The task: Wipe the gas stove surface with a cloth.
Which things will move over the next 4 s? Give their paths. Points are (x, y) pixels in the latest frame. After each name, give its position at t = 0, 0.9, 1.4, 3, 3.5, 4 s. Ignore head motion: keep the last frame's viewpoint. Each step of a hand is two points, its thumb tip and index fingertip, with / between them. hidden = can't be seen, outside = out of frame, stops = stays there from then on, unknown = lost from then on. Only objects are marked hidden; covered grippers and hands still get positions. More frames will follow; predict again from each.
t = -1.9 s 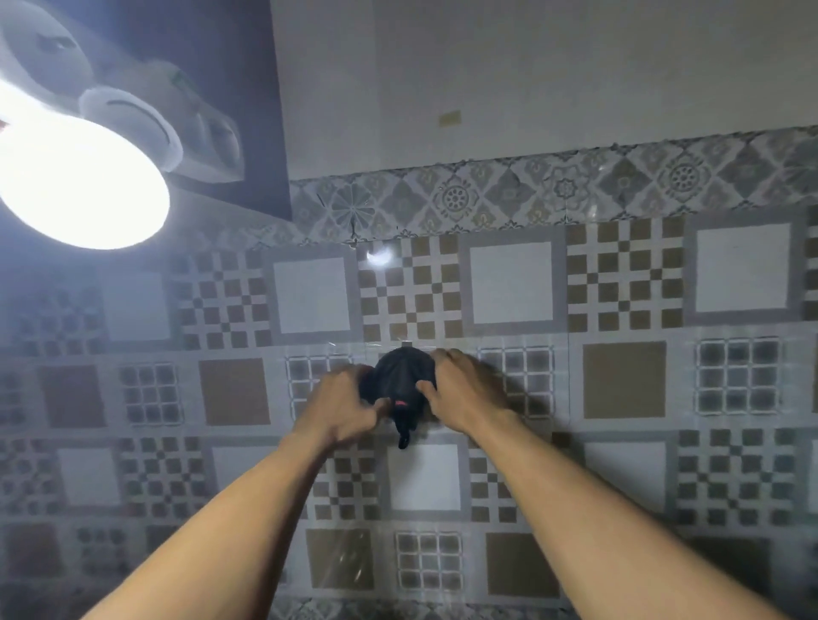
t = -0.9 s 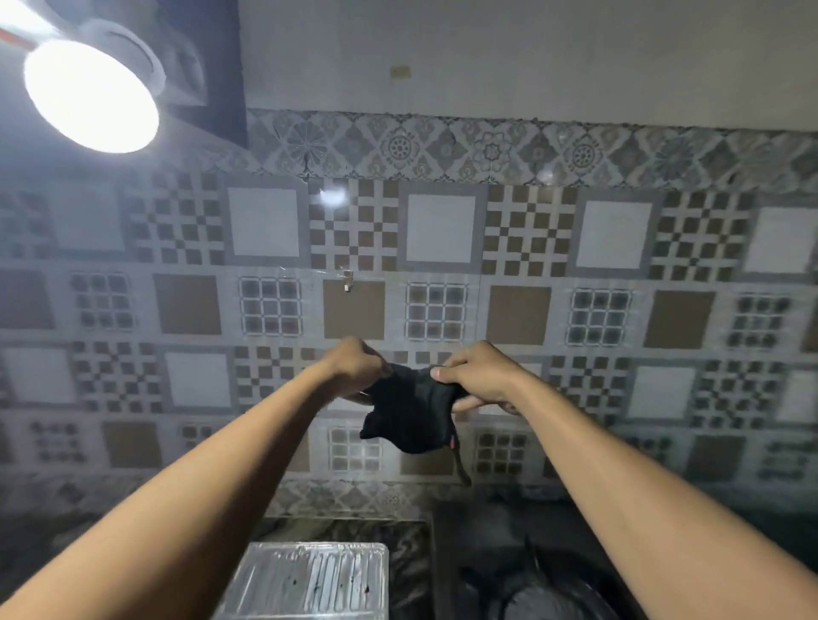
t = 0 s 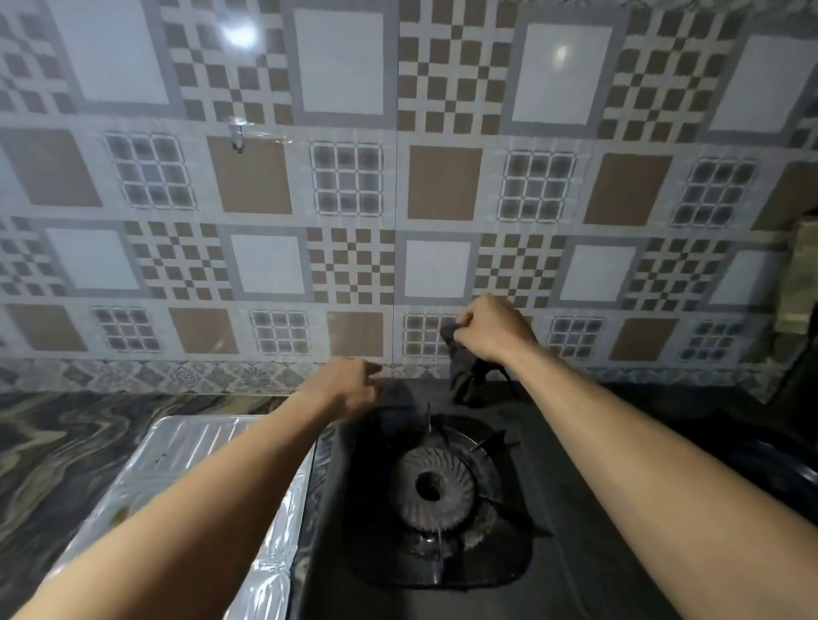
black cloth with red trim: (467, 364) (397, 392) (402, 394) (480, 397) (564, 390) (522, 434)
left hand: (385, 379)/(380, 370) (354, 409)/(354, 377) (354, 410)/(354, 378) (434, 392)/(410, 379) unknown
right hand: (462, 336)/(463, 343) (397, 391)/(374, 368) (410, 394)/(378, 387) (484, 398)/(467, 371) (565, 397)/(564, 372) (533, 442)/(524, 408)

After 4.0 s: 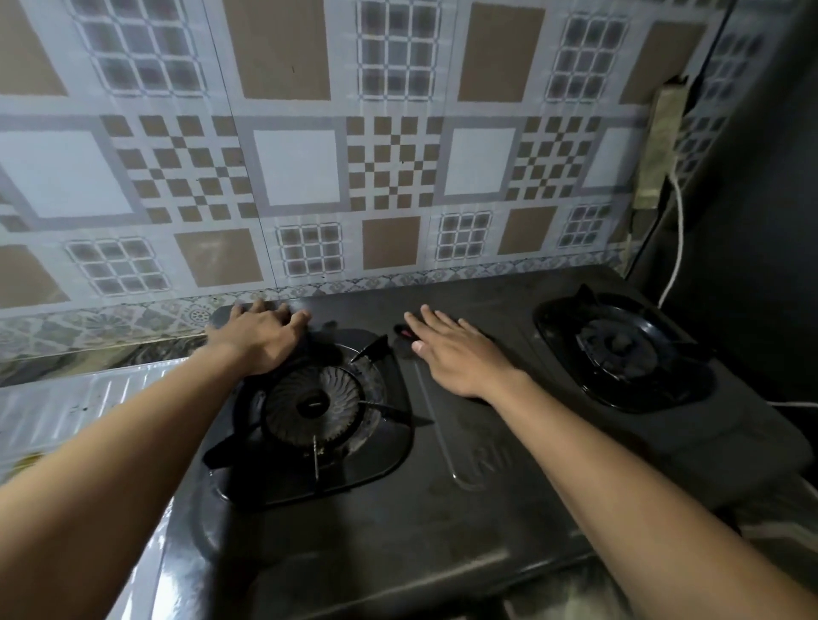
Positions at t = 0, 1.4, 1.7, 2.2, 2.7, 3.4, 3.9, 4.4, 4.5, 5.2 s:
black cloth with red trim: (408, 335) (446, 349) (411, 377) (498, 354) (456, 418) (477, 425) (422, 493) (482, 402) (487, 391) (474, 295)
left hand: (308, 311)/(300, 316) (302, 318)/(301, 309) (304, 318)/(303, 308) (304, 317)/(300, 307) (306, 318)/(301, 310) (305, 313)/(298, 310) (305, 313)/(299, 312) (390, 312)/(368, 297) (413, 321)/(388, 294) (450, 332)/(429, 300)
right hand: (417, 340)/(409, 310) (455, 354)/(453, 327) (412, 386)/(412, 348) (501, 366)/(507, 335) (465, 438)/(466, 390) (490, 443)/(489, 394) (439, 496)/(425, 441) (493, 415)/(495, 379) (496, 403)/(498, 370) (478, 309)/(490, 282)

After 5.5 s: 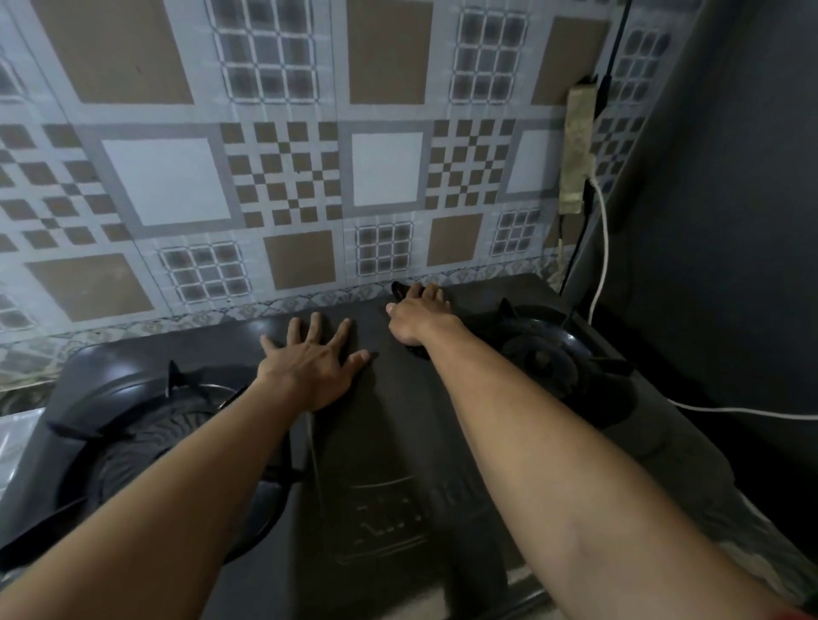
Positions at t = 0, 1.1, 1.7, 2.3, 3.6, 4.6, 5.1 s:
black cloth with red trim: (401, 293) (462, 270) (526, 264) (407, 286) (318, 423) (434, 420) (356, 511)
left hand: (368, 351)/(349, 315) (357, 366)/(352, 327) (357, 364)/(352, 326) (342, 349)/(324, 312) (274, 393)/(270, 345) (275, 427)/(263, 367) (288, 427)/(266, 366)
right hand: (393, 307)/(421, 281) (438, 272)/(481, 261) (497, 262)/(547, 259) (408, 287)/(412, 275) (327, 444)/(326, 392) (437, 442)/(448, 397) (364, 541)/(376, 470)

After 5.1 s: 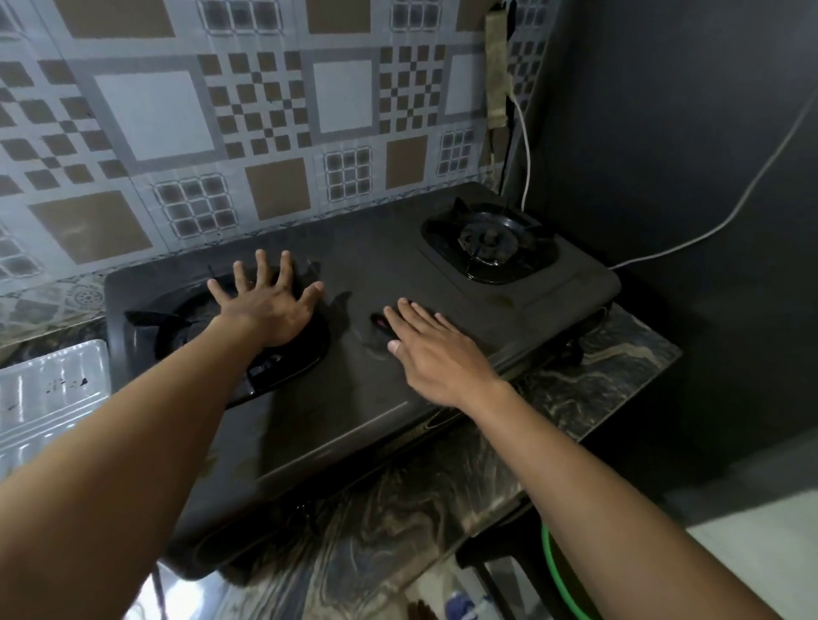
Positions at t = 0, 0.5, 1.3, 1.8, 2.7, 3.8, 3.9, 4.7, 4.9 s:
black cloth with red trim: (385, 326) (511, 287) (561, 257) (462, 299) (456, 309) (321, 377) (308, 384) (283, 413) (283, 412)
left hand: (322, 285)/(288, 254) (334, 278)/(295, 255) (328, 286)/(292, 255) (330, 284)/(290, 256) (325, 280)/(286, 253) (237, 373)/(221, 314) (238, 373)/(224, 315) (202, 386)/(178, 312) (175, 459)/(172, 348)
right hand: (396, 338)/(392, 301) (511, 297)/(518, 274) (568, 265)/(574, 253) (463, 315)/(472, 295) (468, 318)/(459, 294) (328, 390)/(325, 349) (316, 398)/(314, 355) (293, 423)/(297, 380) (294, 421)/(295, 378)

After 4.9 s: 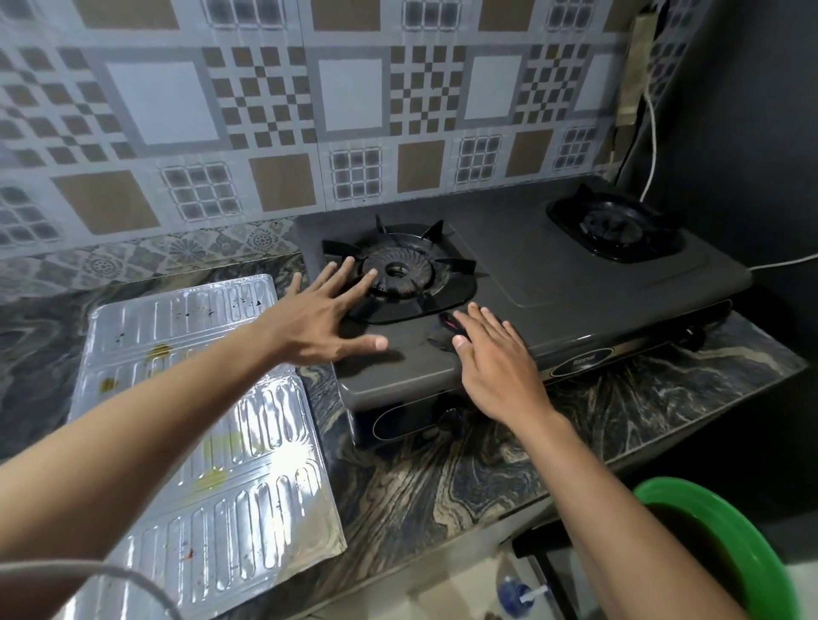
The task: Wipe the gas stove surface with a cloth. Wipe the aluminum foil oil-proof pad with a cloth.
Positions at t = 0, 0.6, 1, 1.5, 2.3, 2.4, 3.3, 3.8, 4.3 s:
black cloth with red trim: (449, 330) (378, 351) (445, 336) (374, 353) (432, 374) (486, 341) (375, 386) (397, 305) (352, 298)
left hand: (382, 342)/(373, 266) (363, 396)/(363, 293) (360, 399)/(362, 294) (363, 397)/(361, 292) (362, 398)/(361, 293) (362, 397)/(361, 293) (330, 363)/(307, 296) (381, 265)/(365, 265) (335, 213)/(339, 256)
right hand: (461, 335)/(458, 306) (391, 354)/(379, 323) (459, 341)/(451, 311) (393, 350)/(370, 325) (455, 374)/(423, 346) (508, 345)/(485, 315) (378, 381)/(351, 365) (413, 270)/(384, 249) (355, 243)/(334, 243)

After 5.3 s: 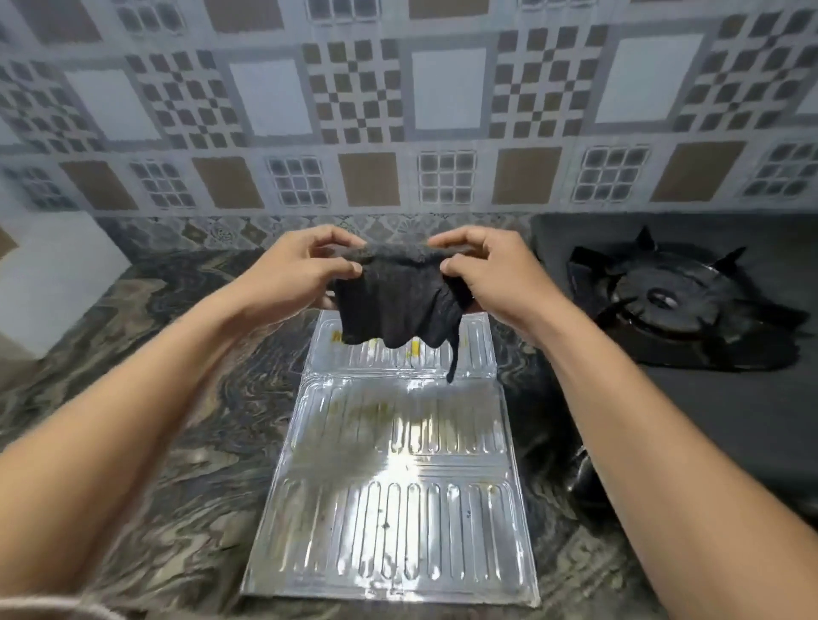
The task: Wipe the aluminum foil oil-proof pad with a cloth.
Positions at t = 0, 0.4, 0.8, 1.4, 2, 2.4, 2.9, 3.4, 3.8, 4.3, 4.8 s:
black cloth with red trim: (399, 298) (396, 289) (403, 300) (402, 298) (404, 298) (369, 294) (394, 288) (450, 295) (443, 294) (388, 288) (351, 326)
left hand: (358, 267)/(368, 253) (367, 267)/(384, 249) (378, 277)/(386, 271) (331, 323)/(339, 275) (326, 328)/(339, 270) (326, 326)/(339, 270) (326, 327)/(339, 270) (327, 326)/(340, 270) (326, 327)/(339, 271) (324, 329)/(332, 278) (324, 329)/(333, 277)
right hand: (447, 267)/(424, 251) (428, 260)/(406, 250) (423, 271)/(410, 273) (379, 294)/(413, 272) (382, 284)/(424, 275) (351, 291)/(356, 271) (380, 281)/(386, 264) (440, 285)/(459, 273) (434, 286)/(455, 274) (378, 287)/(389, 265) (349, 336)/(332, 317)

